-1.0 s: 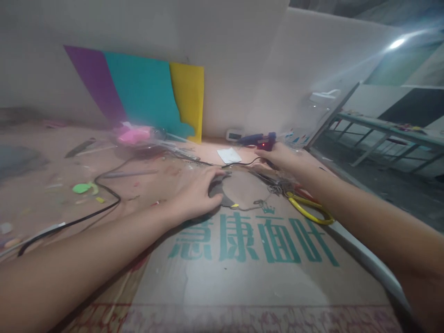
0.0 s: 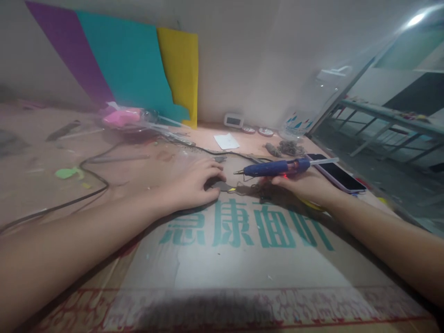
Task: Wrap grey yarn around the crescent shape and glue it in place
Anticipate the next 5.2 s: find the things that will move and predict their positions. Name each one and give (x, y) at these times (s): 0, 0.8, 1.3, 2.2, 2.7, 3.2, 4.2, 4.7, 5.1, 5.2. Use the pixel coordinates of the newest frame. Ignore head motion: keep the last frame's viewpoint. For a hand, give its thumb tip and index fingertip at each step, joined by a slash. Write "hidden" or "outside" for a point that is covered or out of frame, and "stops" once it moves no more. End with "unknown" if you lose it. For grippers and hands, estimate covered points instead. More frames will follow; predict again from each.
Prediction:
blue hot glue gun: (277, 168) (268, 180) stops
right hand: (266, 179)/(264, 182) (258, 191)/(265, 187) (259, 191)/(264, 187) (258, 193)/(269, 191) stops

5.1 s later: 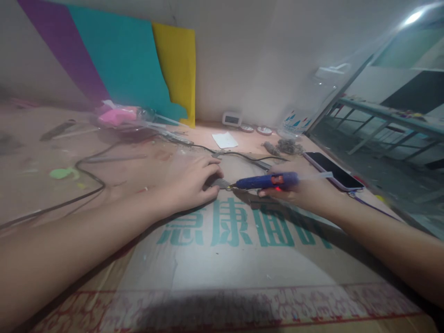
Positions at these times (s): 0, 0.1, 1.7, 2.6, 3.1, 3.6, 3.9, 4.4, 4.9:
blue hot glue gun: (268, 181) (268, 181) (245, 131) stops
crescent wrapped in grey yarn: (214, 180) (214, 180) (214, 176) (220, 144) (200, 137) (200, 136) (202, 138) (204, 141) (207, 142)
left hand: (217, 187)/(222, 180) (217, 187)/(223, 180) (217, 186)/(221, 178) (218, 158)/(212, 149) (212, 154)/(208, 159) (213, 155)/(208, 159) (215, 158)/(212, 160) (218, 158)/(214, 164) (219, 157)/(215, 170)
right hand: (257, 190)/(272, 190) (257, 191)/(271, 190) (251, 145)/(249, 140) (227, 164)/(229, 171) (226, 168)/(223, 165) (231, 165)/(230, 177) (230, 163)/(233, 168) (231, 163)/(232, 167) (231, 169)/(227, 172)

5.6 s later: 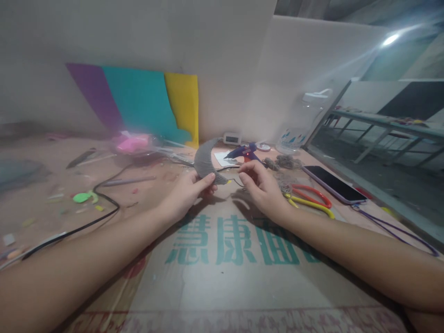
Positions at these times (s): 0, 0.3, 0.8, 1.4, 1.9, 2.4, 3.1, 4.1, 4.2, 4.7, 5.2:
right hand: (242, 173)/(240, 174) (238, 178)/(233, 173) (231, 183)/(228, 186) (228, 186)/(227, 187) (240, 171)/(231, 175) (240, 174)/(238, 170) (240, 173)/(237, 174) (230, 184)/(229, 194) (233, 179)/(228, 188) (241, 170)/(240, 185) (232, 182)/(233, 185)

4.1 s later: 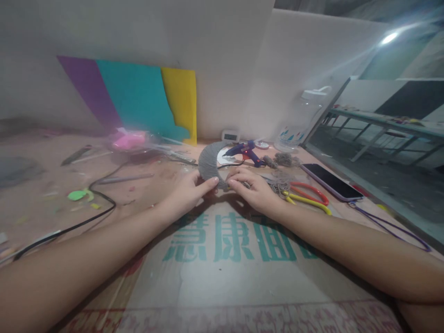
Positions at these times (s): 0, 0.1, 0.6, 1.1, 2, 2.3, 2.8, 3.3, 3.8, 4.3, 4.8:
crescent wrapped in grey yarn: (208, 162) (208, 162) (202, 157) (200, 156) (188, 171) (191, 170) (197, 173) (194, 173) (197, 176) stops
left hand: (220, 179)/(214, 185) (220, 179)/(214, 185) (217, 174)/(210, 181) (218, 175)/(210, 181) (217, 174)/(207, 189) (218, 169)/(220, 179) (221, 176)/(209, 201) (214, 172)/(204, 195) (220, 174)/(205, 198) stops
right hand: (228, 181)/(227, 191) (231, 176)/(226, 186) (240, 167)/(238, 182) (230, 179)/(231, 183) (226, 189)/(225, 191) (225, 188)/(224, 191) (223, 193)/(220, 196) (223, 185)/(223, 196) (229, 177)/(234, 181) (231, 174)/(236, 185) (229, 176)/(233, 185)

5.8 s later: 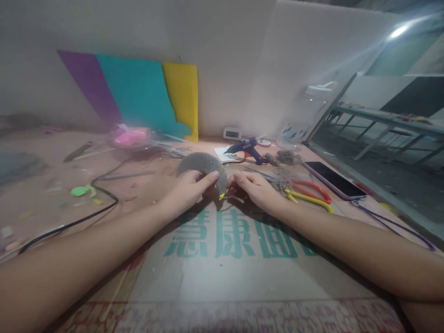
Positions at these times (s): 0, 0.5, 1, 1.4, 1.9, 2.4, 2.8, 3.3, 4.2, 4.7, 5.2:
blue hot glue gun: (244, 146) (244, 146) (244, 146) (244, 146) (244, 146) (244, 146) (244, 146) (246, 145) (277, 130) (246, 165) (242, 172)
crescent wrapped in grey yarn: (205, 163) (204, 163) (203, 161) (203, 162) (204, 163) (200, 161) (202, 164) (204, 164) (202, 161) (192, 156) (189, 153)
left hand: (220, 172)/(210, 193) (219, 172)/(208, 191) (217, 170)/(209, 189) (219, 171)/(209, 190) (219, 173)/(212, 192) (213, 168)/(210, 186) (215, 170)/(209, 189) (216, 172)/(208, 190) (215, 168)/(207, 188) (205, 161)/(204, 178) (202, 158)/(202, 174)
right hand: (229, 174)/(227, 191) (223, 189)/(226, 196) (225, 182)/(226, 194) (223, 189)/(223, 198) (224, 187)/(225, 196) (237, 163)/(230, 171) (267, 143)/(266, 151) (256, 161)/(253, 148) (261, 140)/(260, 148) (240, 172)/(243, 177) (237, 181)/(243, 183)

